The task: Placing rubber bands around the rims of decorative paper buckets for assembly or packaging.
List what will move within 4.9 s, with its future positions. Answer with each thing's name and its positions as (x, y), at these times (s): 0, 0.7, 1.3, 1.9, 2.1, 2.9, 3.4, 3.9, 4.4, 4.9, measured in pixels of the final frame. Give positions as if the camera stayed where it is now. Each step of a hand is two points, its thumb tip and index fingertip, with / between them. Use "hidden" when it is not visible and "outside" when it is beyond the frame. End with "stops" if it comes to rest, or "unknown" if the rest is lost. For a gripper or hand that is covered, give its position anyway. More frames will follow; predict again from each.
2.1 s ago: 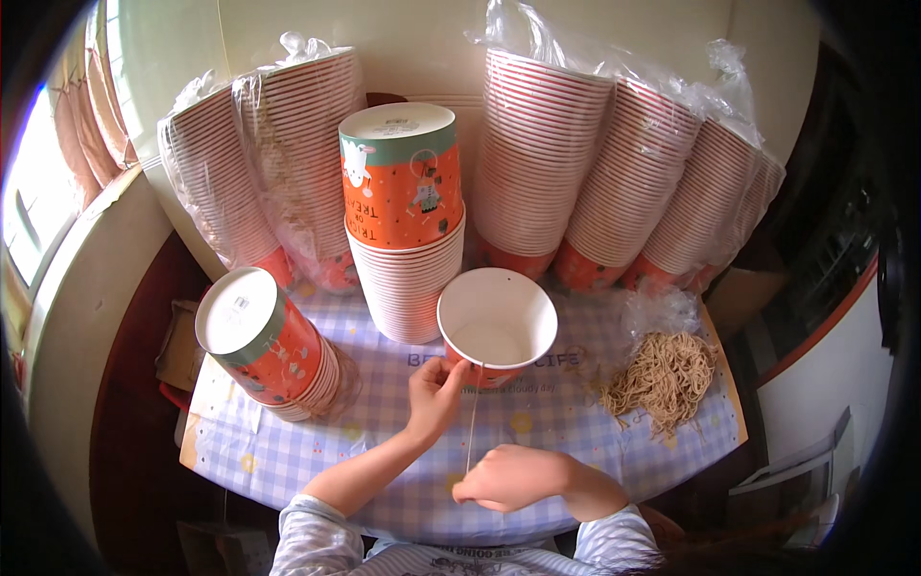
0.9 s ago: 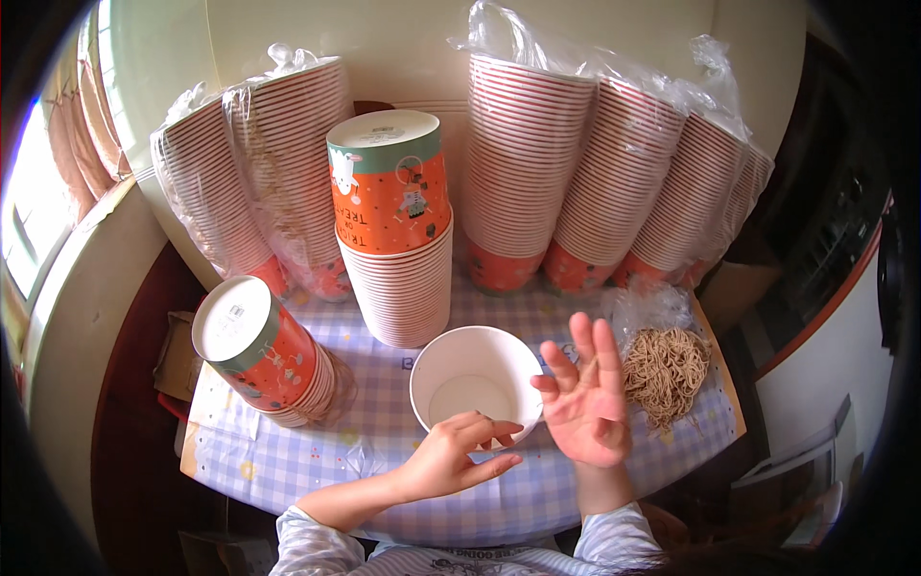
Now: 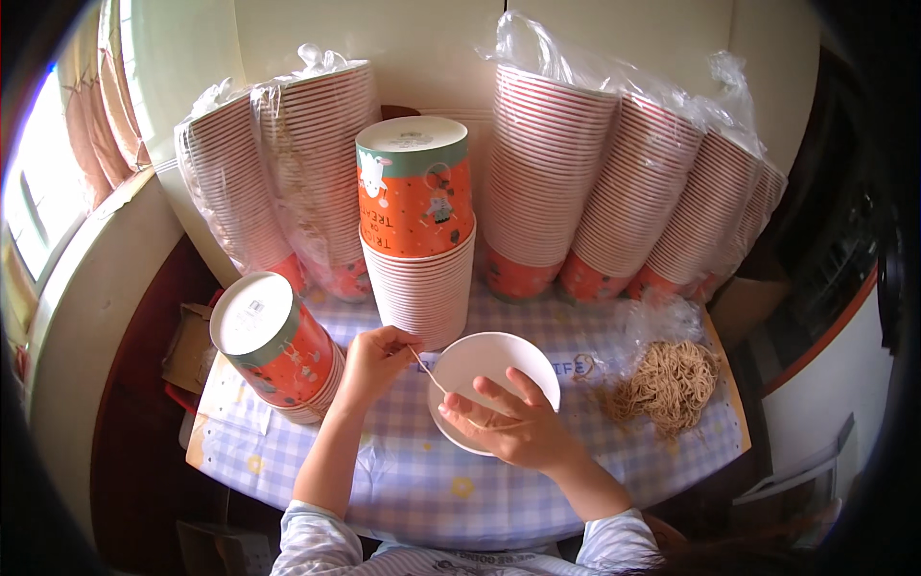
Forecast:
orange paper bucket with white inside: (495, 389) (515, 389) (500, 459) (509, 436) (509, 436) (507, 437) (523, 398) (546, 384) (534, 382) (535, 380)
tan twine string: (449, 395) (478, 406) (464, 390) (483, 383) (484, 383) (481, 381) (569, 407) (568, 380) (550, 376) (517, 392)
left hand: (416, 347)/(419, 342) (447, 365)/(445, 363) (450, 377)/(455, 374) (464, 391)/(463, 382) (465, 392)/(460, 382) (468, 394)/(465, 378) (462, 401)/(466, 389) (472, 424)/(487, 415) (480, 419)/(489, 408) (485, 415)/(489, 405)
right hand: (474, 420)/(444, 414) (479, 440)/(452, 390) (545, 420)/(508, 380) (561, 400)/(533, 359) (560, 401)/(533, 360) (557, 406)/(530, 367) (545, 435)/(512, 420) (504, 409)/(502, 401) (506, 408)/(510, 407) (530, 387)/(533, 387)

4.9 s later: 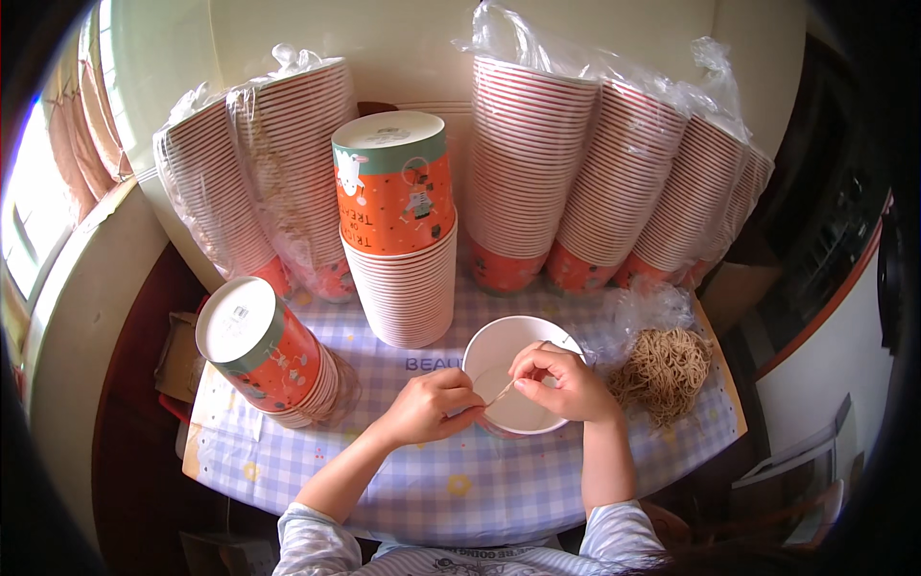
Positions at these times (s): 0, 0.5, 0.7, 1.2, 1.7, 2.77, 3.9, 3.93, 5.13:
tan twine string: (507, 387) (499, 390) (495, 386) (482, 386) stops
left hand: (475, 412)/(479, 401) (486, 414)/(482, 412) (483, 405)/(478, 404) (468, 386)/(469, 390) (472, 392)/(478, 390) (464, 383)/(464, 383) (463, 384)/(469, 373) (464, 385)/(470, 374) (473, 391)/(477, 390)
right hand: (519, 381)/(523, 381) (502, 391)/(503, 394) (502, 381)/(499, 386) (491, 398)/(482, 376) (492, 397)/(490, 390) (476, 392)/(477, 379) (482, 387)/(484, 382) (481, 387)/(483, 382) (494, 388)/(492, 386)

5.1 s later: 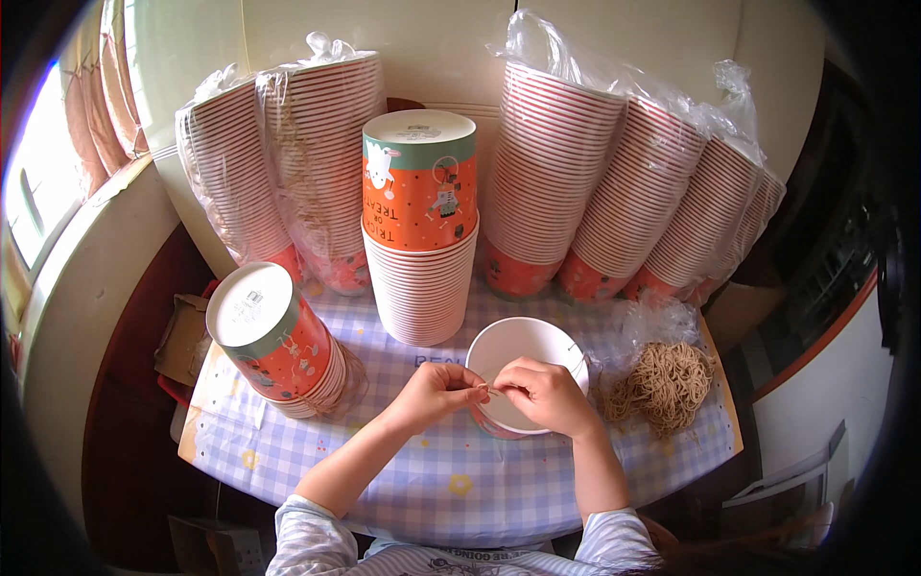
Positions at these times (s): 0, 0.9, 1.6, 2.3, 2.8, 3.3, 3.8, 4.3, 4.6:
right hand: (505, 390)/(503, 387) (492, 397)/(499, 388) (497, 391)/(499, 386) (497, 391)/(500, 386) (496, 389)/(500, 384) (493, 391)/(488, 374) (494, 392)/(496, 384) stops

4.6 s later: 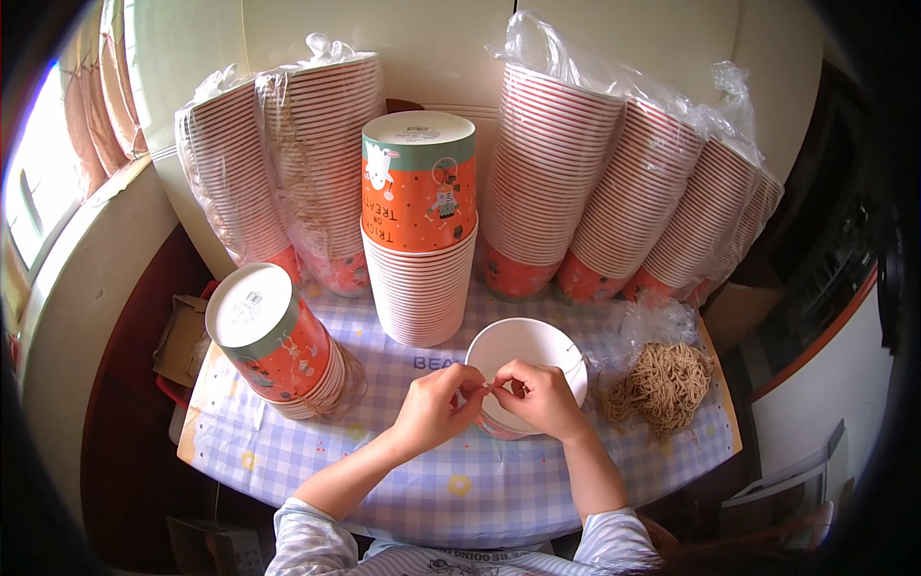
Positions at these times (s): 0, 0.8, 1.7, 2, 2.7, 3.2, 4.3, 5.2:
right hand: (494, 391)/(502, 385) (495, 392)/(498, 386) (489, 399)/(486, 384) (487, 401)/(484, 389) (500, 391)/(500, 389) stops

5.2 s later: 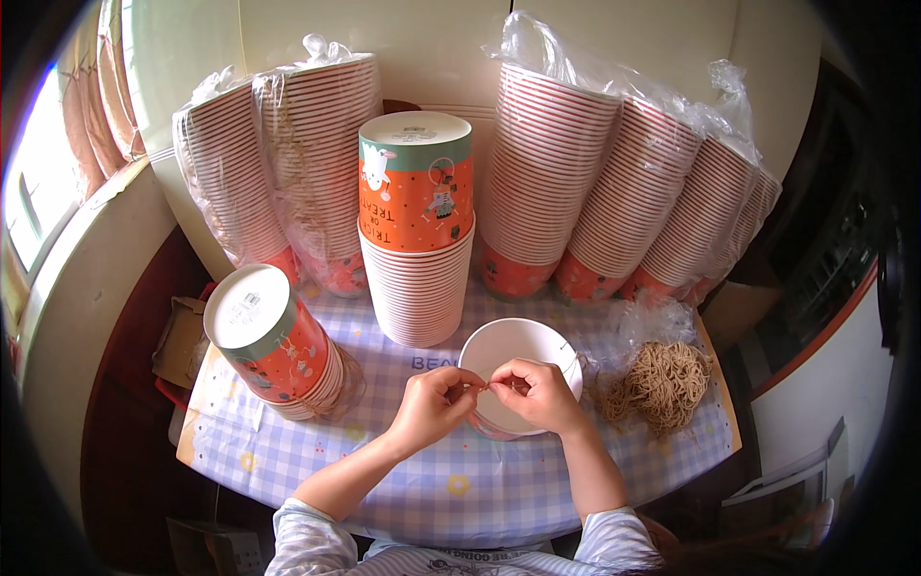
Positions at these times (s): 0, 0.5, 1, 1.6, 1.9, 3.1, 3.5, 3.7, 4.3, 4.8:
tan twine string: (488, 383) (485, 384) (484, 385) (486, 387) (487, 386) (491, 390) (486, 392) (486, 393) (501, 391) (462, 413)
left hand: (478, 390)/(478, 384) (476, 386)/(474, 379) (471, 386)/(470, 381) (476, 395)/(473, 389) (477, 392)/(476, 385) (481, 398)/(481, 386) (478, 401)/(477, 392) (478, 403)/(475, 395) (475, 406)/(468, 401) (454, 433)/(452, 429)

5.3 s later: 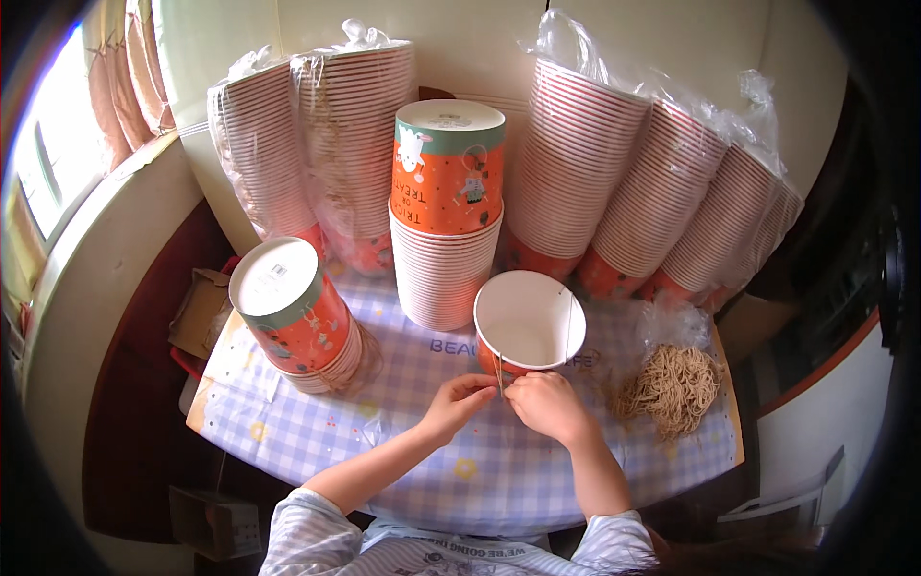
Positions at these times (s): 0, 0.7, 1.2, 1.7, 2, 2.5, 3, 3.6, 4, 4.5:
orange paper bucket with white inside: (528, 328) (523, 328) (524, 325) (525, 326) (525, 327) (525, 327) (525, 328) (520, 329) (466, 411) (293, 272)
tan twine string: (499, 374) (493, 377) (502, 385) (491, 376) (490, 386) (491, 385) (488, 389) (495, 390) (510, 387) hidden
left hand: (491, 388)/(497, 382) (494, 391)/(497, 391) (487, 356)/(484, 361) (489, 368)/(487, 368) (491, 367)/(492, 369) (487, 359)/(488, 361) (485, 354)/(484, 359) (464, 344)/(474, 330) (432, 350)/(430, 344) (229, 237)/(232, 240)
right hand: (514, 399)/(515, 399) (507, 404)/(512, 410) (518, 409)/(524, 412) (489, 408)/(497, 401) (490, 406)/(495, 406) (497, 410)/(495, 409) (492, 415)/(495, 418) (506, 408)/(511, 410) (546, 416)/(553, 411) (353, 334)/(351, 221)

